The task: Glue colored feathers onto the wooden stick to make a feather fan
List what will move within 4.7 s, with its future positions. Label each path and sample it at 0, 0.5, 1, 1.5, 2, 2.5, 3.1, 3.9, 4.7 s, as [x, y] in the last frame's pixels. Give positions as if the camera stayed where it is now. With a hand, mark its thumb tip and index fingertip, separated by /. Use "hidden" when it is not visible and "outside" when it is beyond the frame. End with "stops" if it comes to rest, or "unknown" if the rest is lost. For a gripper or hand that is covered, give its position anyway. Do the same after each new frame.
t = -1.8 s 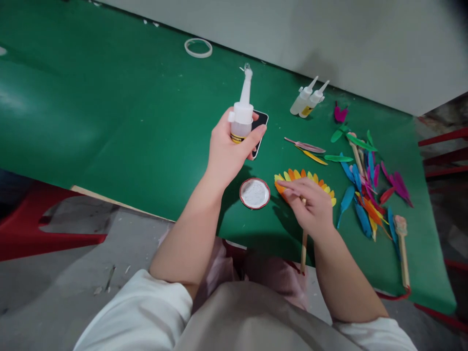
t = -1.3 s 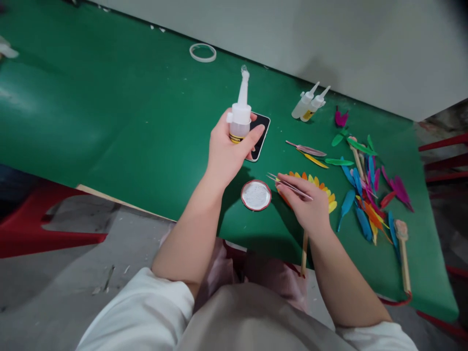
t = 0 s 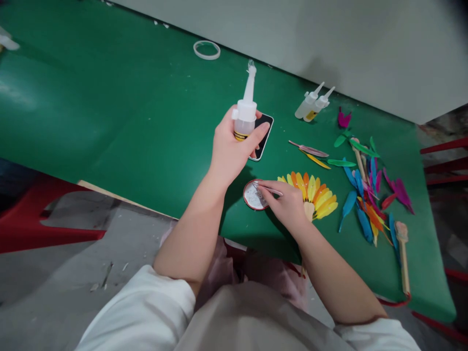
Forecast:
white glue bottle with yellow label: [245, 117] [245, 117] [250, 121] [283, 152] [287, 164] [286, 165] [288, 164] [286, 161] [287, 159]
pink tweezers: [271, 190] [270, 189] [288, 184] [399, 177] [391, 186] [392, 186] [386, 187] [378, 188] [376, 189]
left hand: [269, 122]/[258, 119] [271, 122]/[258, 119] [275, 129]/[258, 119] [287, 163]/[285, 153] [296, 176]/[296, 161] [291, 177]/[296, 159] [288, 175]/[299, 157] [284, 170]/[297, 153] [285, 169]/[299, 152]
right hand: [261, 187]/[255, 185] [262, 187]/[256, 185] [275, 182]/[273, 182] [381, 170]/[374, 168] [373, 175]/[368, 174] [367, 178]/[375, 172] [359, 177]/[368, 173] [353, 179]/[355, 176] [353, 180]/[354, 177]

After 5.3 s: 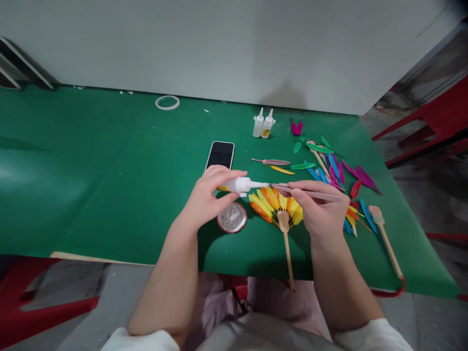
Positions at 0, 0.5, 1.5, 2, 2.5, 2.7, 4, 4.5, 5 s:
white glue bottle with yellow label: [239, 185] [239, 186] [239, 186] [236, 185] [236, 183] [237, 185] [214, 164] [221, 167] [220, 166]
pink tweezers: [309, 192] [308, 193] [304, 195] [307, 192] [305, 192] [306, 191] [282, 197] stops
left hand: [240, 192]/[247, 176] [241, 193]/[247, 178] [240, 192]/[247, 177] [238, 193]/[245, 178] [239, 191]/[244, 175] [241, 193]/[246, 177] [222, 169]/[215, 156] [227, 173]/[222, 160] [227, 173]/[222, 160]
right hand: [289, 188]/[289, 186] [289, 189]/[291, 186] [286, 193]/[287, 189] [289, 189]/[289, 186] [288, 190]/[288, 187] [290, 186]/[289, 185] [273, 198]/[269, 200] stops

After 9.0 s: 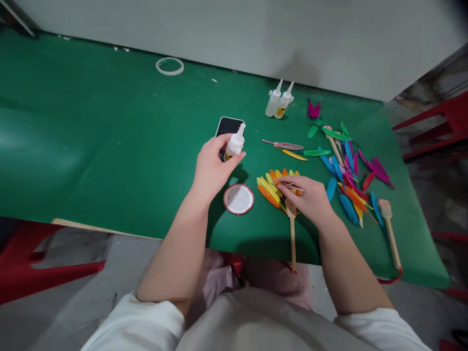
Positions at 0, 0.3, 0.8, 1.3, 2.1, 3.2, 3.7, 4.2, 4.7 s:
white glue bottle with yellow label: [235, 146] [235, 147] [236, 147] [237, 148] [251, 153] stops
left hand: [241, 154]/[238, 139] [242, 155]/[238, 139] [242, 155]/[240, 140] [243, 156]/[240, 141] [255, 161]/[253, 148] [268, 186]/[270, 184] stops
right hand: [281, 186]/[277, 182] [281, 187]/[277, 182] [285, 189]/[277, 191] stops

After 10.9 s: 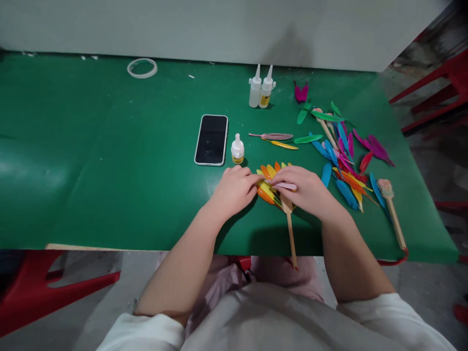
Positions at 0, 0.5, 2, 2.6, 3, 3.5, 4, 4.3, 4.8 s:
pink tweezers: [282, 184] [285, 186] [299, 170] [301, 168] [300, 169] [291, 174] [284, 171] [281, 171] [278, 173]
left hand: [256, 184]/[263, 178] [257, 184]/[263, 180] [263, 176]/[266, 171] [251, 171]/[235, 175] [239, 172]/[232, 176] [216, 180]/[209, 181] [192, 176]/[190, 179] [189, 180]/[193, 180] [190, 181]/[188, 186]
right hand: [276, 185]/[269, 187] [278, 186]/[271, 189] [289, 170]/[286, 168] [289, 169]/[289, 166] [288, 174]/[288, 165] [278, 177]/[275, 169] [274, 176]/[271, 167] [272, 175]/[269, 167] [269, 177]/[267, 169]

